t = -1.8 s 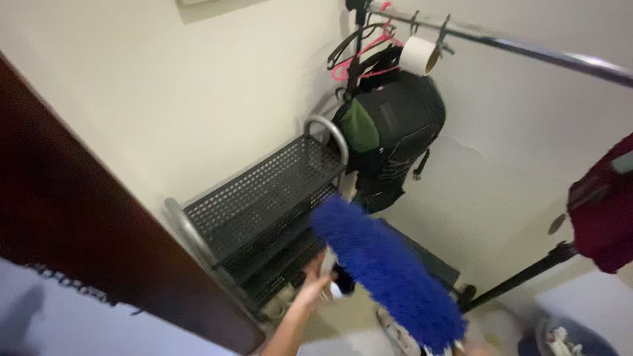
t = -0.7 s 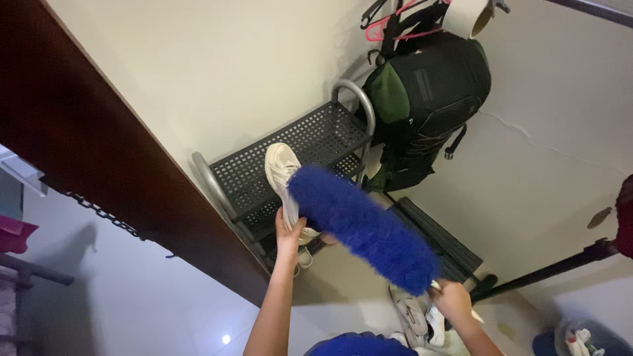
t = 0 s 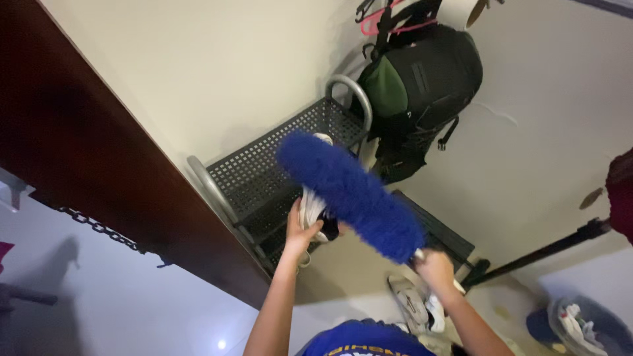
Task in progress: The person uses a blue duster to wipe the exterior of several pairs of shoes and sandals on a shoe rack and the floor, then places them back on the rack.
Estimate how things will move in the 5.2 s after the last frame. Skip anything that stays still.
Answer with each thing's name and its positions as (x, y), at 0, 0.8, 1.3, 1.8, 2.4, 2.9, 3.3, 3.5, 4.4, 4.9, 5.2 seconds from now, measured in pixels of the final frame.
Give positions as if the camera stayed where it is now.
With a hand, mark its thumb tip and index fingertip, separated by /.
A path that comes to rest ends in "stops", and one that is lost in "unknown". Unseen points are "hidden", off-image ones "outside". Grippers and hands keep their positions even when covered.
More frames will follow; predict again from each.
blue fluffy duster: (351, 198) (370, 141) (375, 154) (401, 154) (417, 201) (389, 233) (381, 270) (367, 285) (331, 255) (316, 285) (321, 274)
white mesh running shoe: (315, 198) (419, 205) (396, 246) (486, 264) (504, 251) (528, 222) (464, 235) (420, 237) (325, 269) (292, 242) (270, 238)
left hand: (320, 224)/(299, 199) (374, 250)/(374, 200) (375, 240)/(387, 243) (343, 256)/(347, 250) (339, 276)/(343, 260) (326, 296)/(322, 291) (348, 336)/(343, 332) (363, 339)/(366, 344) (313, 323)/(304, 310) (296, 340)/(294, 321) (297, 336)/(296, 318)
right hand: (417, 257)/(418, 256) (397, 239)/(393, 215) (381, 269)/(384, 244) (447, 293)/(478, 276) (468, 262)/(501, 247) (495, 247)/(516, 226) (464, 247)/(473, 227) (418, 262)/(422, 240) (362, 280)/(352, 278) (319, 260)/(311, 250) (283, 245)/(278, 242)

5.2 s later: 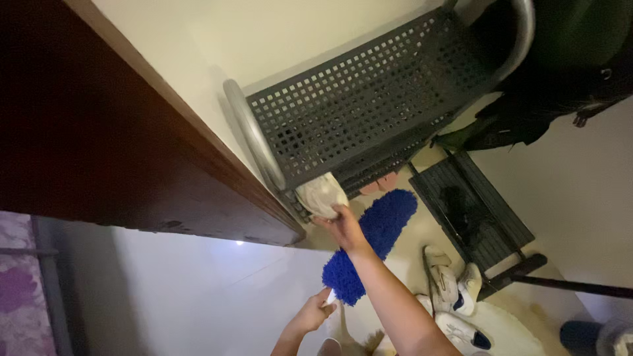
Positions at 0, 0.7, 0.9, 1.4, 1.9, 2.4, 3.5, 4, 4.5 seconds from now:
blue fluffy duster: (374, 242) (376, 235) (370, 238) (368, 242) (395, 270) (452, 293) (428, 297) (500, 335) (495, 265)
white mesh running shoe: (320, 193) (313, 182) (316, 183) (319, 197) (326, 217) stops
white mesh running shoe: (423, 306) (423, 306) (423, 306) (423, 306) (423, 306) (423, 306) outside (518, 323) (543, 334)
left hand: (337, 305)/(337, 283) (335, 300)/(336, 280) (328, 303)/(330, 282) (328, 304)/(327, 284) (345, 320)/(343, 298) (405, 327)/(405, 310) (388, 317)/(391, 304) (430, 350)/(422, 341) (419, 317)/(412, 315)
right hand: (336, 205)/(328, 196) (318, 188)/(314, 183) (318, 187)/(315, 184) (329, 206)/(326, 204) (455, 303)/(451, 294) outside outside (510, 355)/(505, 353) outside

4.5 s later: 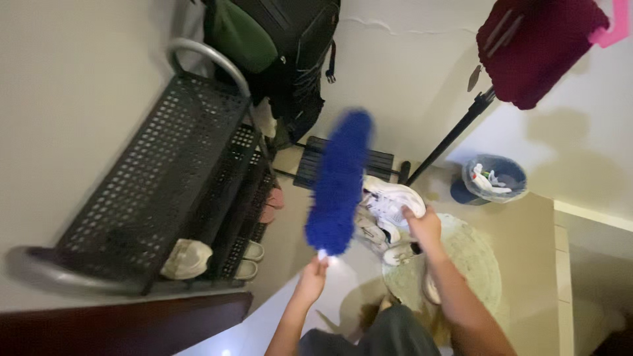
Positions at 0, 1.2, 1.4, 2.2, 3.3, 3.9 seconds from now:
blue fluffy duster: (339, 185) (335, 195) (354, 166) (365, 165) (341, 229) (317, 274)
white mesh running shoe: (388, 201) (472, 159) (473, 159) (418, 197) (385, 257) (313, 273)
left hand: (323, 258)/(322, 261) (349, 257)/(349, 263) (358, 258)/(355, 261) (343, 266)/(336, 267) (324, 291)/(320, 290) (311, 335)/(307, 337)
right hand: (406, 208)/(417, 211) (437, 173)/(445, 164) (438, 162)/(436, 159) (411, 174)/(404, 175) (405, 234)/(398, 234) (356, 237)/(352, 239)

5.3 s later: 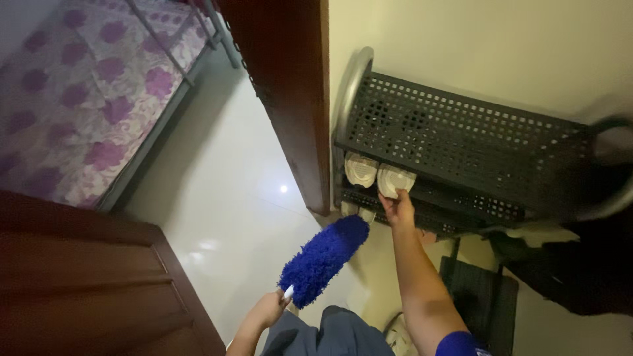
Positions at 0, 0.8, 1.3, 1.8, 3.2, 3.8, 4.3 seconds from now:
blue fluffy duster: (324, 260) (329, 264) (330, 265) (318, 267) outside outside outside
white mesh running shoe: (395, 179) (386, 181) (365, 182) stops
left hand: (290, 298)/(283, 300) (289, 303)/(285, 301) (285, 287)/(279, 286) (265, 253)/(265, 249) outside outside outside
right hand: (398, 187)/(393, 182) (388, 185)/(382, 186) (399, 212)/(394, 212) (389, 308)/(387, 301) outside outside outside

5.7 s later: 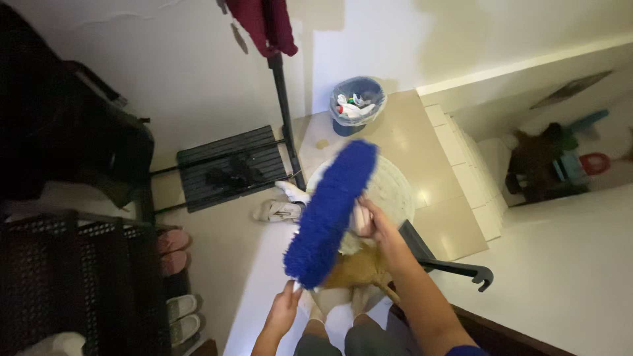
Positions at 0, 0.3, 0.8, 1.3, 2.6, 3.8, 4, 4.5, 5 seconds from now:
blue fluffy duster: (331, 214) (292, 210) (298, 217) (228, 230) (186, 235) (188, 270) (193, 263) (183, 301) (175, 306)
pale pink sneaker: (362, 218) (432, 170) (325, 210) (299, 208) (102, 329) (158, 295) (169, 295) (151, 316) (119, 270)
left hand: (299, 292)/(296, 282) (288, 285)/(287, 283) (288, 294)/(286, 283) (239, 311)/(242, 314) (217, 328)/(209, 322) (234, 329)/(231, 330) (239, 335)/(233, 332) outside outside
right hand: (368, 198)/(360, 201) (387, 206)/(412, 191) (327, 241)/(343, 210) (350, 225)/(302, 206) (201, 320)/(143, 313) (200, 239)/(179, 271) (197, 244)/(194, 268) (193, 288)/(195, 266) (159, 250)/(164, 242)

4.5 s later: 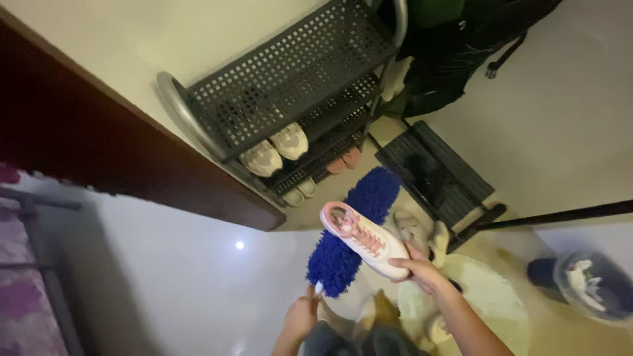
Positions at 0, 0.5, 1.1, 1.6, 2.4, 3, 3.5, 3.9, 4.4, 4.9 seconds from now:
blue fluffy duster: (350, 235) (331, 222) (347, 201) (340, 196) (342, 201) (359, 227) (386, 279) (412, 296) (411, 312) (399, 307)
pale pink sneaker: (366, 239) (359, 173) (355, 130) (346, 112) (345, 123) (348, 124) (348, 124) hidden hidden hidden
pale pink sneaker: (441, 331) (441, 331) (441, 331) (441, 331) (441, 331) (441, 331) (441, 331) (441, 331) (413, 354) outside
left hand: (318, 298)/(312, 287) (306, 270)/(302, 265) (330, 240)/(326, 239) (332, 234)/(325, 230) (332, 237)/(327, 234) (323, 256)/(319, 256) (346, 292)/(341, 291) (375, 305)/(369, 301) (373, 310)/(370, 305) (360, 311)/(358, 306)
right hand: (393, 259)/(395, 241) (380, 192)/(380, 188) (368, 149)/(367, 147) (351, 120)/(352, 124) (352, 126)/(353, 124) (420, 230)/(416, 229) (445, 346)/(444, 344) outside outside (410, 352)/outside

